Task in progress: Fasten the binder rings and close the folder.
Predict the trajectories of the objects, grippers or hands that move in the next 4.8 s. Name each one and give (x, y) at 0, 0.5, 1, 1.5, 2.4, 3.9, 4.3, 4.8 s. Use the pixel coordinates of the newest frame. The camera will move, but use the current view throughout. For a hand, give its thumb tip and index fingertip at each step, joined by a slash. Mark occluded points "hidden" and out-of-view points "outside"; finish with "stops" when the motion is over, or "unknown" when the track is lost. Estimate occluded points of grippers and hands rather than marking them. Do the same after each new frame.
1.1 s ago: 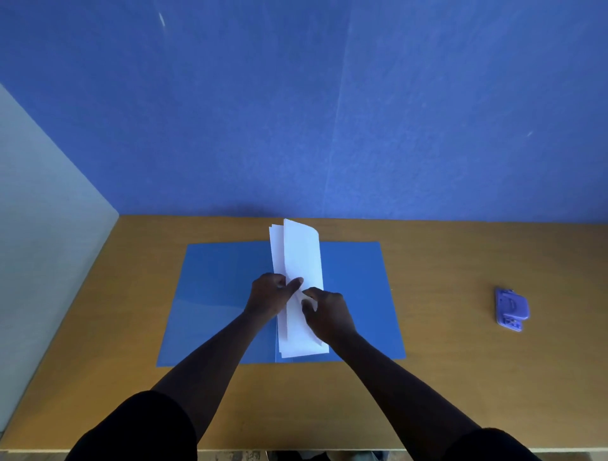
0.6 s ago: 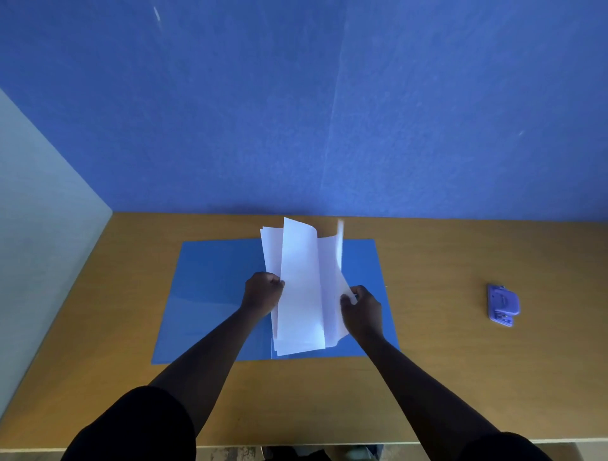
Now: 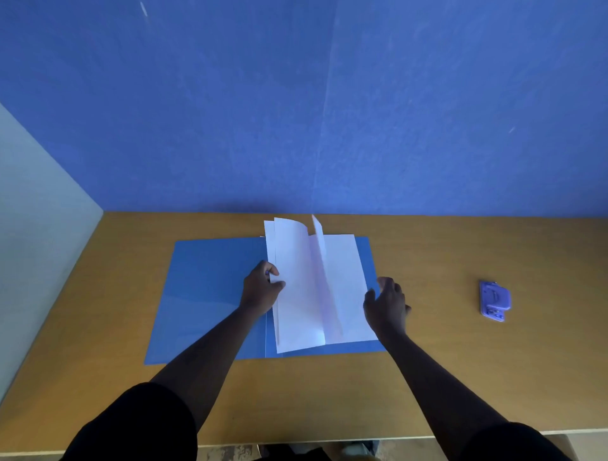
stack of white paper sheets: (317, 287) (320, 286) (327, 289) (329, 290) (326, 288) (337, 289) stops
left hand: (282, 284)/(277, 278) (286, 277)/(283, 273) (303, 268)/(299, 265) (296, 310)/(294, 293) (294, 312)/(290, 296) (279, 301)/(279, 283) (233, 309)/(224, 289) (192, 313)/(172, 306)
right hand: (373, 292)/(378, 282) (339, 270)/(344, 267) (359, 267)/(367, 272) (369, 303)/(372, 291) (365, 297)/(365, 280) (374, 295)/(372, 284) (291, 317)/(285, 298) (268, 355)/(271, 320)

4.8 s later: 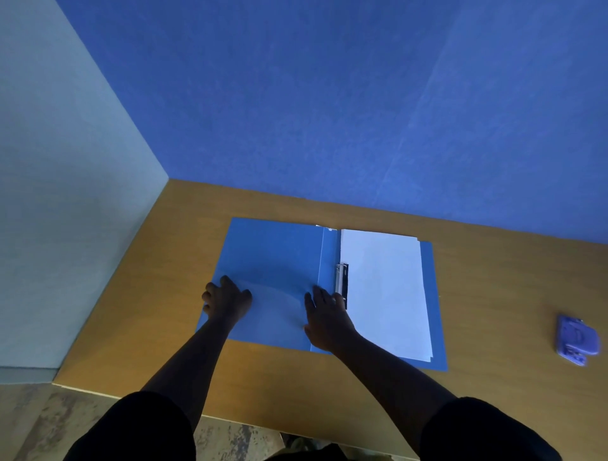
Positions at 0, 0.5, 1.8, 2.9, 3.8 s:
blue ring binder folder: (325, 290) (324, 291) (392, 286) (417, 293) (426, 291)
left hand: (244, 295)/(225, 283) (226, 286)/(206, 286) (404, 262)/(412, 267) (417, 319)/(397, 273) (423, 320)/(402, 275)
right hand: (313, 350)/(318, 315) (311, 344)/(320, 309) (445, 225)/(422, 246) (463, 315)/(469, 295) (479, 320)/(489, 297)

